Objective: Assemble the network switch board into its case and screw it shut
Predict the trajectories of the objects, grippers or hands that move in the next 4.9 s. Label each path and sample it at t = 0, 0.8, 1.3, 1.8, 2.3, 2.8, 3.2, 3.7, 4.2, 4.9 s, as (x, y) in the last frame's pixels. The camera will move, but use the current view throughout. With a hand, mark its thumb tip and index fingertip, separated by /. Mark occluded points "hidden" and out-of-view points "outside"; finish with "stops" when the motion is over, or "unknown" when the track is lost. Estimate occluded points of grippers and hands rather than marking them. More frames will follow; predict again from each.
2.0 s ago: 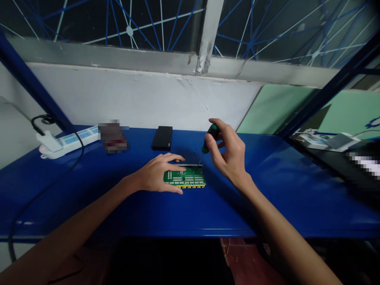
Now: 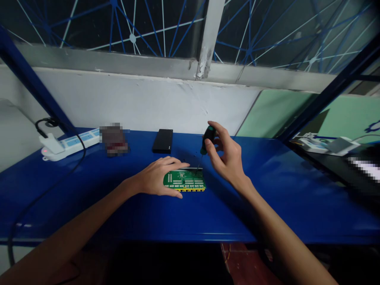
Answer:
left hand: (182, 198)/(190, 165) (181, 199)/(189, 165) (181, 200)/(189, 166) (182, 198)/(188, 172) (181, 197)/(187, 174) stops

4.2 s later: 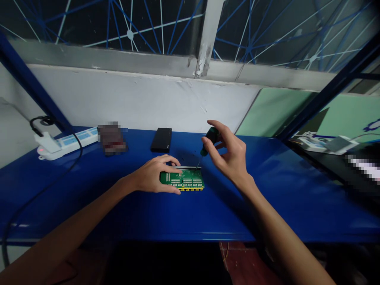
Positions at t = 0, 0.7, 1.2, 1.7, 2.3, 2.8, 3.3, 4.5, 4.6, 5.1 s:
left hand: (179, 194)/(183, 175) (179, 194)/(183, 175) (179, 194)/(183, 174) (179, 194)/(183, 174) (179, 194)/(183, 174) (179, 194)/(183, 174) (178, 190)/(180, 174) (171, 168)/(176, 166) (170, 168)/(173, 166) (166, 172)/(167, 168)

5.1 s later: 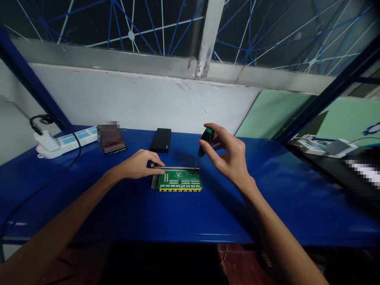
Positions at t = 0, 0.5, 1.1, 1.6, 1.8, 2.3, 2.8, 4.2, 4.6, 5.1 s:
green and black screwdriver: (204, 144) (212, 137) (180, 155) (183, 153) (186, 149) (186, 150) (187, 150) (173, 138) (173, 140) (171, 142)
left hand: (164, 173)/(165, 168) (154, 154)/(157, 152) (155, 160)/(162, 159) (156, 159)/(162, 158) (159, 161)/(162, 157) (161, 159)/(162, 160) (160, 158)/(161, 160) (170, 167)/(171, 168) (168, 168)/(169, 170) (168, 169)/(169, 171)
right hand: (203, 143)/(203, 127) (208, 138)/(218, 125) (181, 158)/(189, 151) (183, 156)/(193, 148) (187, 151)/(198, 144) (188, 150)/(198, 144) (188, 151)/(199, 144) (172, 132)/(175, 118) (172, 136)/(175, 122) (170, 139)/(172, 124)

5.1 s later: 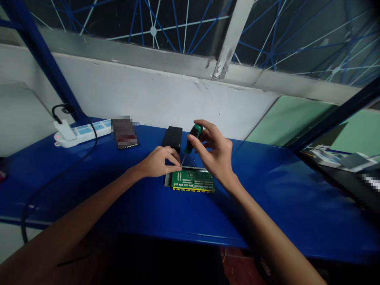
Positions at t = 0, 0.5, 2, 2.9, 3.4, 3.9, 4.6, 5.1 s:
left hand: (181, 168)/(182, 170) (184, 165)/(184, 167) (184, 165)/(186, 167) (185, 165)/(187, 164) (185, 165)/(187, 164) (185, 163)/(186, 163) (183, 163)/(186, 166) (184, 163)/(186, 162)

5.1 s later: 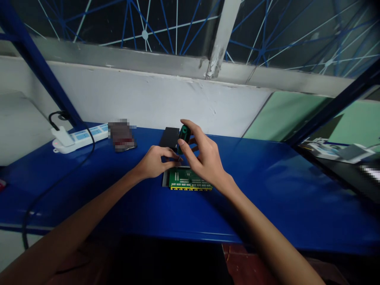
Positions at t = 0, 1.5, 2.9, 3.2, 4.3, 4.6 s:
green and black screwdriver: (182, 140) (183, 141) (231, 137) (220, 154) (231, 165) (231, 165)
green switch board with yellow ports in metal base: (189, 178) (189, 178) (190, 179) (191, 178) (207, 134) (217, 130)
left hand: (180, 163)/(183, 162) (181, 164)/(182, 164) (186, 198)/(192, 166) (191, 199)/(196, 169) (201, 119)/(207, 130) (205, 109)/(209, 128)
right hand: (184, 143)/(181, 122) (183, 145)/(180, 122) (228, 127)/(228, 121) (216, 150)/(218, 148) (213, 126)/(217, 144) (224, 121)/(227, 139)

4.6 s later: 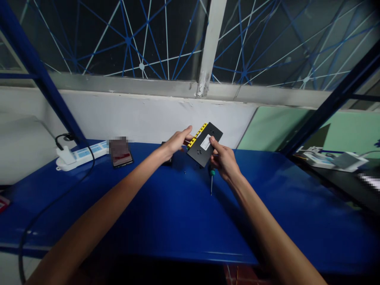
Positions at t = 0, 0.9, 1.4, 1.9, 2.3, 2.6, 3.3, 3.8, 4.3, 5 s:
green switch board with yellow ports in metal base: (205, 144) (200, 147) (187, 162) stops
black metal case cover: (167, 154) (170, 146) (179, 163) (177, 165) (178, 164) (178, 164) (178, 163) stops
left hand: (193, 126)/(199, 142) (166, 136)/(173, 140) (177, 161)/(180, 158) (180, 163)/(183, 157) stops
right hand: (211, 136)/(215, 153) (204, 140)/(211, 156) (189, 152)/(198, 165) (187, 155)/(200, 167) stops

